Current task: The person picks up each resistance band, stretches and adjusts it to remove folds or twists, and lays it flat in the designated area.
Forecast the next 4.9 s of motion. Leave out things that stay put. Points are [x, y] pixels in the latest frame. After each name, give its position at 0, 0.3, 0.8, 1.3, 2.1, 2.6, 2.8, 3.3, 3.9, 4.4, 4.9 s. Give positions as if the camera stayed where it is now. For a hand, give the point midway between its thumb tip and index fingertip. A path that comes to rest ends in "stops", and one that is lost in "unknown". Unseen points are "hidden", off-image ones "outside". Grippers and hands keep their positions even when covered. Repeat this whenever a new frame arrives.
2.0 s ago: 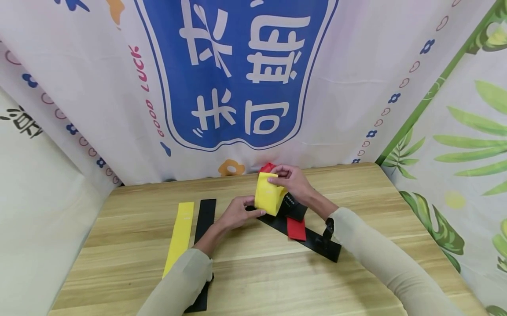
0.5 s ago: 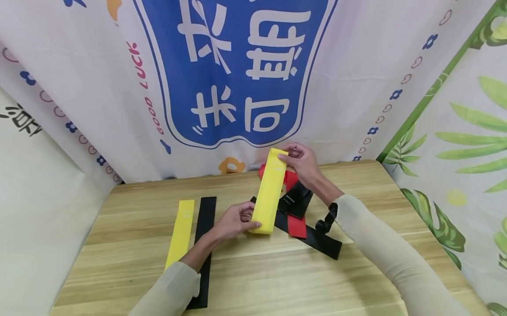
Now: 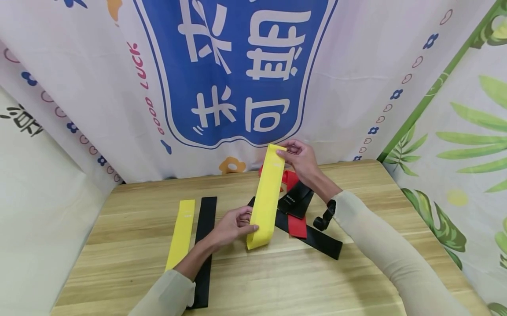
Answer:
yellow resistance band: [267, 197] [267, 198] [266, 195] [265, 194] [261, 197] [259, 202] [256, 204] [247, 212] [236, 225] [232, 233] [230, 240]
left hand: [252, 220] [255, 221] [253, 219] [253, 223] [240, 218] [238, 235] [235, 238] [226, 247] [218, 264] [216, 275] [216, 284]
right hand: [271, 148] [269, 146] [269, 143] [268, 143] [269, 144] [267, 149] [264, 150] [255, 159] [241, 169] [231, 177] [226, 186]

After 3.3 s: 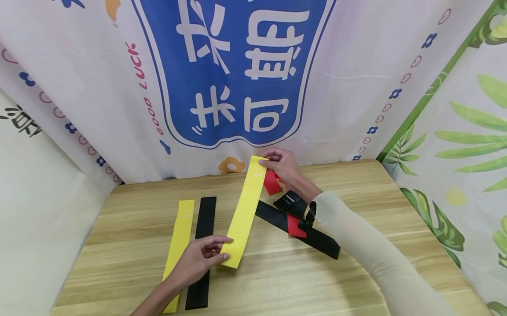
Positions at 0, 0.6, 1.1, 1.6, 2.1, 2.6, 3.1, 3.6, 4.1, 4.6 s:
yellow resistance band: [246, 212] [236, 225] [231, 233] [229, 240] [227, 246] stops
left hand: [226, 247] [218, 264] [215, 275] [215, 284] [215, 287] [216, 290] [215, 292] [216, 292] [218, 288] [219, 266]
right hand: [254, 159] [240, 169] [231, 177] [226, 186] [223, 192] [222, 196] [221, 198] [222, 199] [224, 196] [235, 192]

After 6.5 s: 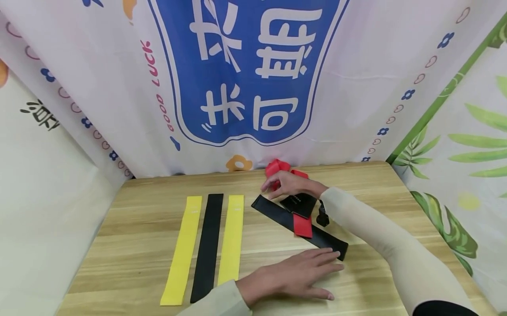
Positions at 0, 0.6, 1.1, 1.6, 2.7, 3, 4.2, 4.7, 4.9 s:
black resistance band: [291, 222] [291, 222] [292, 225] [293, 231] [291, 233] [290, 233] stops

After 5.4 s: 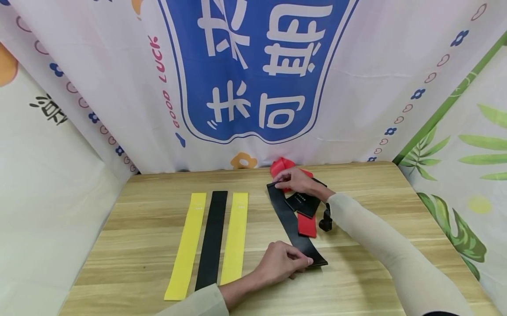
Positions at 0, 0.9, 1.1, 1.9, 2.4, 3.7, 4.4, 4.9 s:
black resistance band: [292, 229] [280, 230] [277, 230] [261, 237] [260, 242] [258, 246] stops
left hand: [304, 264] [276, 271] [269, 273] [249, 284] [247, 289] [246, 296] [245, 292] [249, 261]
right hand: [267, 185] [269, 179] [268, 179] [257, 184] [254, 189] [251, 193] [253, 192] [265, 184]

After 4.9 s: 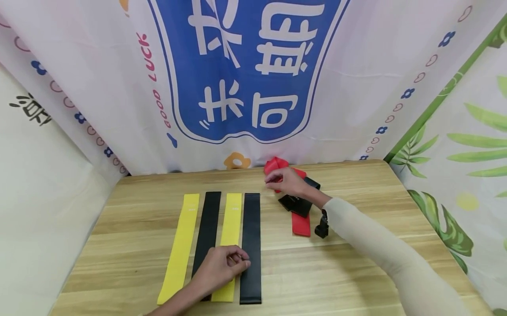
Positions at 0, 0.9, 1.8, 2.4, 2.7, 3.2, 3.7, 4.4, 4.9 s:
black resistance band: [298, 203] [298, 203] [300, 195] stops
left hand: [244, 263] [257, 219] [282, 213] [286, 210] stops
right hand: [259, 184] [286, 189] [300, 190] [298, 192] [298, 190] [297, 190] [297, 187] [299, 182] [300, 181]

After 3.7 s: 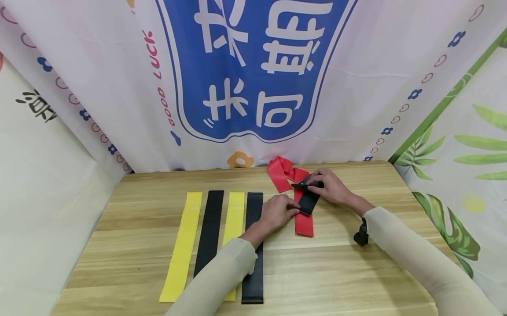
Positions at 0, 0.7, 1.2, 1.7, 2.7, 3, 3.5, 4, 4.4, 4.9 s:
black resistance band: [310, 195] [310, 195] [309, 196] [310, 195] [312, 191] [313, 189] [310, 188] [307, 192] [301, 200] [291, 216]
left hand: [292, 209] [293, 210] [291, 213] [291, 210] [293, 208] [290, 208] [286, 215] [283, 228] [282, 240] [275, 259]
right hand: [301, 187] [303, 183] [304, 181] [304, 180] [306, 177] [311, 169] [318, 158] [316, 155] [307, 160] [292, 171]

